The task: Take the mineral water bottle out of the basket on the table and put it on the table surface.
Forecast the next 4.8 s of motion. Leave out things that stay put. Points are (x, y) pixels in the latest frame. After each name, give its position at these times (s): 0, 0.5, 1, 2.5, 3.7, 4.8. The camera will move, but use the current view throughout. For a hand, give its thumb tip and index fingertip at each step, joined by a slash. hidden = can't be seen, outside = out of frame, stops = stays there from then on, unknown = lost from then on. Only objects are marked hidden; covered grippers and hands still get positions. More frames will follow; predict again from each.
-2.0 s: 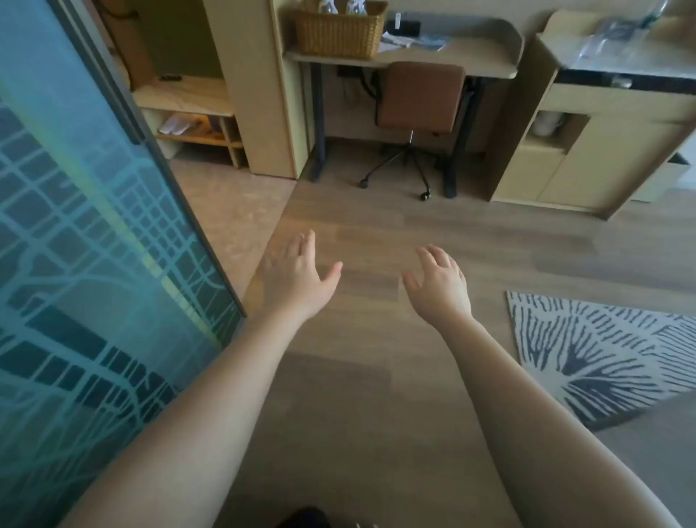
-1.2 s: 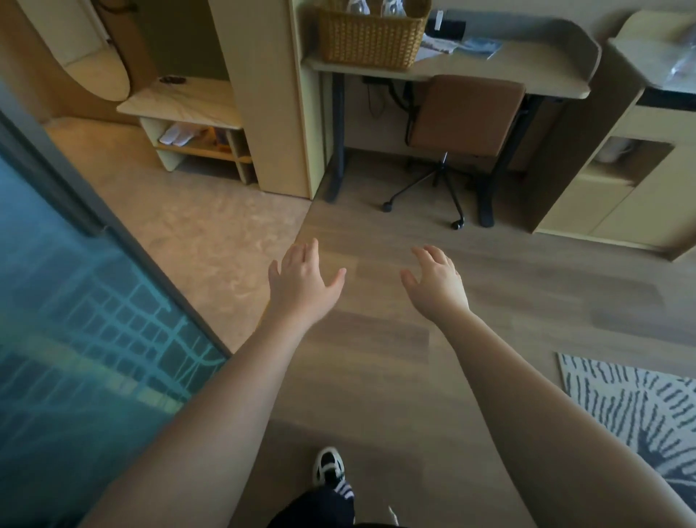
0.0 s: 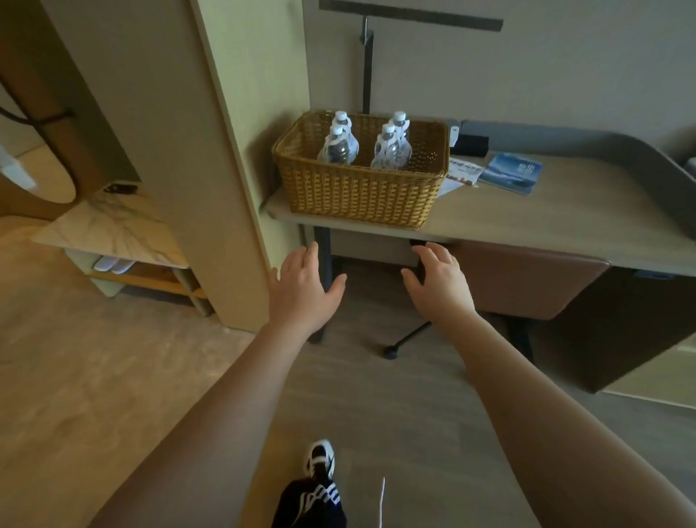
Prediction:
clear water bottle with blue label: (337, 150) (337, 150) (337, 166) (524, 139) (526, 161) (526, 158)
clear water bottle with blue label: (385, 151) (385, 151) (382, 165) (581, 135) (558, 167) (552, 171)
white paper bottle-neck tag: hidden (333, 131) (337, 145) (530, 119) (530, 146) (522, 157)
white paper bottle-neck tag: (384, 156) (384, 156) (383, 159) (580, 141) (560, 167) hidden
left hand: (341, 272)/(312, 240) (338, 143)/(320, 122) (351, 149)/(333, 132) (546, 123)/(524, 112) (546, 142)/(511, 126) (362, 124)/(325, 107)
right hand: (405, 267)/(417, 243) (392, 143)/(404, 129) (369, 148)/(394, 137) (582, 115)/(605, 116) (557, 138)/(583, 121) (381, 132)/(410, 112)

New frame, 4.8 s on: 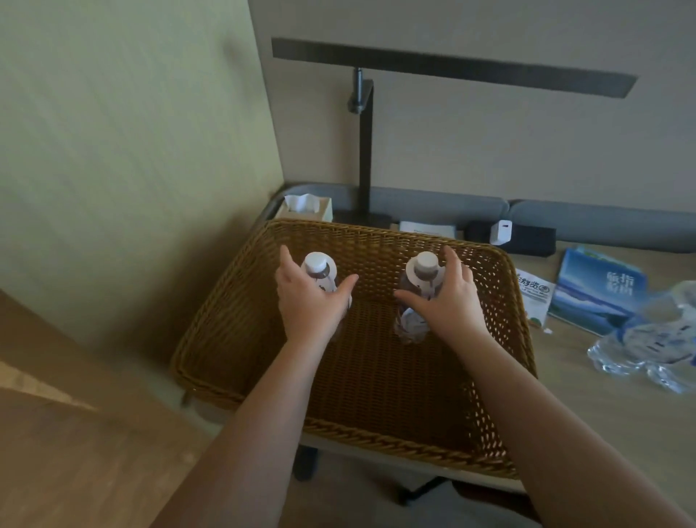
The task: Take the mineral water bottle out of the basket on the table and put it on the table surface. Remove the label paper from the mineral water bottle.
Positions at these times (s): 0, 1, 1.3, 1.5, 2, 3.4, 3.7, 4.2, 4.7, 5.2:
clear water bottle with blue label: (324, 292) (344, 305) (361, 272) (406, 226) outside outside outside outside outside outside
clear water bottle with blue label: (418, 298) (417, 297) (453, 259) (555, 219) outside outside outside outside stops
white paper bottle-neck tag: (324, 281) (346, 298) (370, 297) (412, 258) outside outside outside stops
white paper bottle-neck tag: (420, 283) (421, 286) (452, 283) (554, 251) outside outside outside outside outside outside
left hand: (356, 276)/(285, 242) (364, 289)/(339, 271) (392, 254)/(361, 232) (452, 207)/(413, 178) outside outside outside outside outside outside
right hand: (394, 292)/(447, 243) (402, 289)/(433, 259) (444, 245)/(485, 223) (553, 199)/(617, 166) outside outside outside outside outside outside

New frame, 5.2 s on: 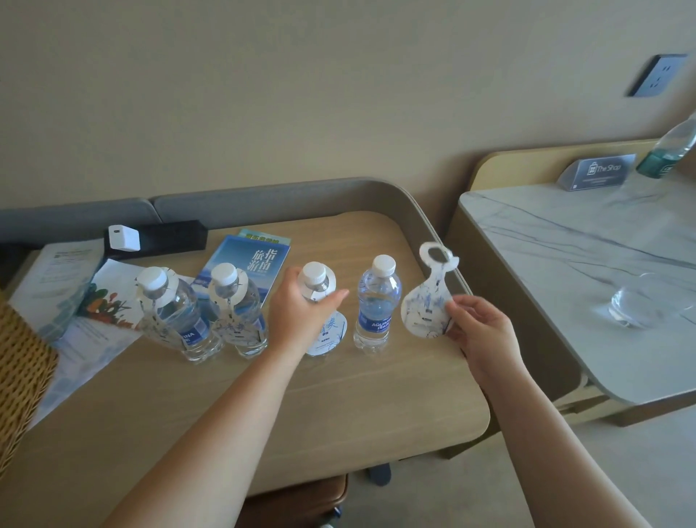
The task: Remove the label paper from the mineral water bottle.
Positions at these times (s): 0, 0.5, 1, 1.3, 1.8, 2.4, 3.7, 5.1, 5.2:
clear water bottle with blue label: (318, 308) (315, 312) (309, 324) (308, 323) (308, 324) (315, 318) stops
white paper bottle-neck tag: (229, 322) (229, 322) (229, 322) (229, 322) (229, 322) (229, 322) (229, 322) (240, 330) (247, 336)
white paper bottle-neck tag: (327, 328) (326, 333) (335, 319) (334, 332) (335, 327) (337, 311) hidden (420, 386) (420, 386)
white paper bottle-neck tag: (428, 302) (431, 401) stops
left hand: (345, 289)/(312, 279) (344, 293)/(308, 286) (320, 323)/(299, 284) (326, 335)/(300, 289) (320, 338)/(298, 293) (321, 332)/(303, 288) (292, 349)/(271, 321) (233, 313)/(223, 275) (233, 312)/(223, 275)
right hand: (445, 303)/(444, 302) (443, 371)/(449, 363) (322, 320)/(344, 282) (320, 314)/(324, 298) (321, 307)/(329, 297) (324, 285)/(330, 273) (389, 353)/(392, 352) (232, 312)/(256, 305) (233, 313)/(250, 311)

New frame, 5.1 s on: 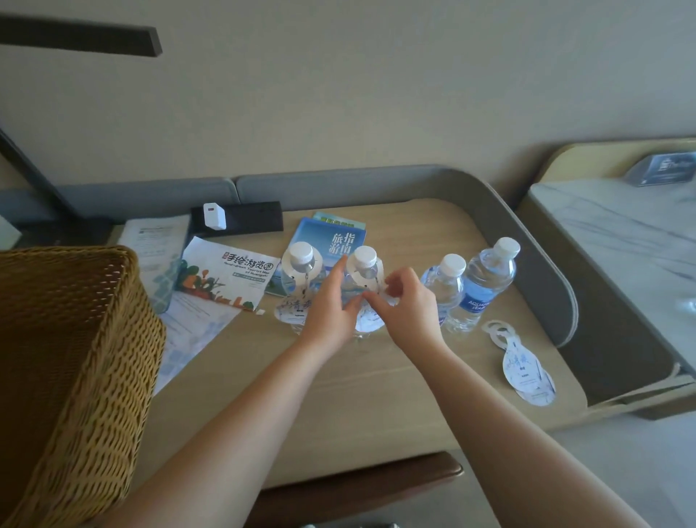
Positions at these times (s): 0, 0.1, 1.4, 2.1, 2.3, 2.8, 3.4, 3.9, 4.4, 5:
white paper bottle-neck tag: (294, 304) (294, 304) (294, 304) (294, 304) (294, 304) (309, 304) (313, 311) (380, 320) (525, 367) (519, 364)
white paper bottle-neck tag: (369, 309) (379, 316) (511, 359) (513, 362) (513, 362) (513, 362) (513, 362) (513, 362) (513, 362) hidden
left hand: (363, 293)/(349, 256) (364, 292)/(348, 257) (361, 295)/(354, 263) (285, 272)/(279, 252) (283, 286)/(270, 247) (308, 297)/(299, 255) (305, 296)/(293, 257) (319, 296)/(297, 262) (329, 298)/(299, 269) (326, 299)/(296, 271)
right hand: (365, 292)/(386, 286) (368, 293)/(385, 292) (524, 339)/(518, 343) (396, 341)/(389, 337) (316, 308)/(324, 282) (298, 293)/(323, 277) (310, 282)/(310, 277) (386, 302)/(379, 292) (533, 350)/(530, 342) (537, 351)/(524, 335)

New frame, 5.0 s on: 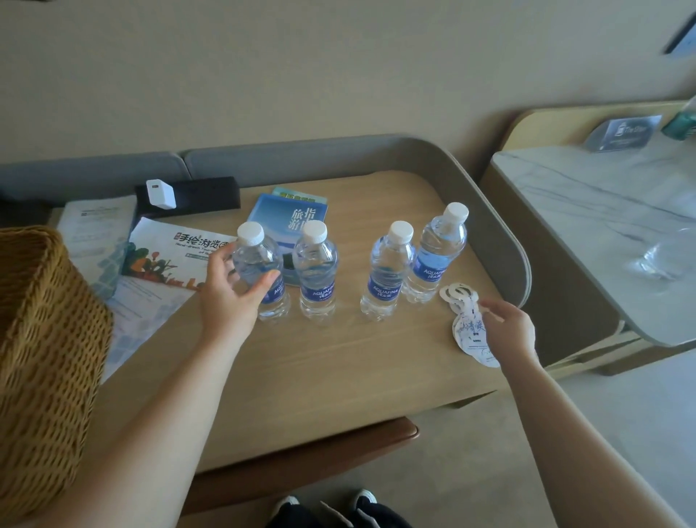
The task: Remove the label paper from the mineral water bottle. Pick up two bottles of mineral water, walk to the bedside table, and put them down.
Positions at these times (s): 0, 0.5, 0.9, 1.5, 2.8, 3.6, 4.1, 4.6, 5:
clear water bottle with blue label: (261, 272) (260, 272) (263, 273) (267, 281) outside outside outside outside outside
clear water bottle with blue label: (315, 270) (315, 270) (313, 272) (311, 286) outside outside outside outside outside
left hand: (275, 273)/(241, 245) (281, 264)/(230, 227) (285, 262)/(258, 236) (299, 285)/(270, 243) outside outside outside outside outside
right hand: (490, 315)/(479, 301) (329, 263)/(344, 221) (296, 271)/(315, 241) (283, 287)/(314, 251) outside outside outside outside outside

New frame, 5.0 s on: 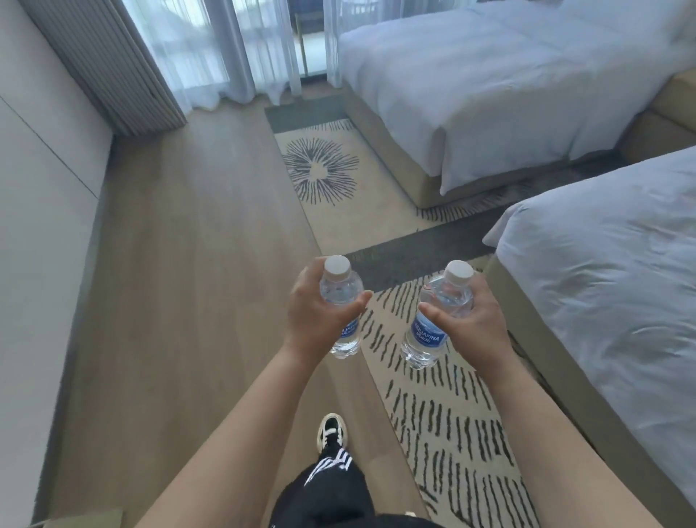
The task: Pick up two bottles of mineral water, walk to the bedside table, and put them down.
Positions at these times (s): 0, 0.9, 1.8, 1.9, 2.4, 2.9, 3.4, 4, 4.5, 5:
clear water bottle with blue label: (341, 306) (436, 95) (540, 20) (553, 20) (648, 9) outside outside outside outside outside
clear water bottle with blue label: (437, 315) (487, 100) (574, 31) (587, 29) (676, 18) outside outside outside outside outside
left hand: (369, 294)/(343, 270) (452, 91)/(440, 81) (554, 18)/(552, 8) (568, 18)/(565, 10) (665, 6)/outside outside outside outside outside outside
right hand: (419, 307)/(441, 280) (478, 95)/(498, 88) (573, 19)/(596, 26) (587, 17)/(609, 23) (674, 13)/outside outside outside outside outside outside

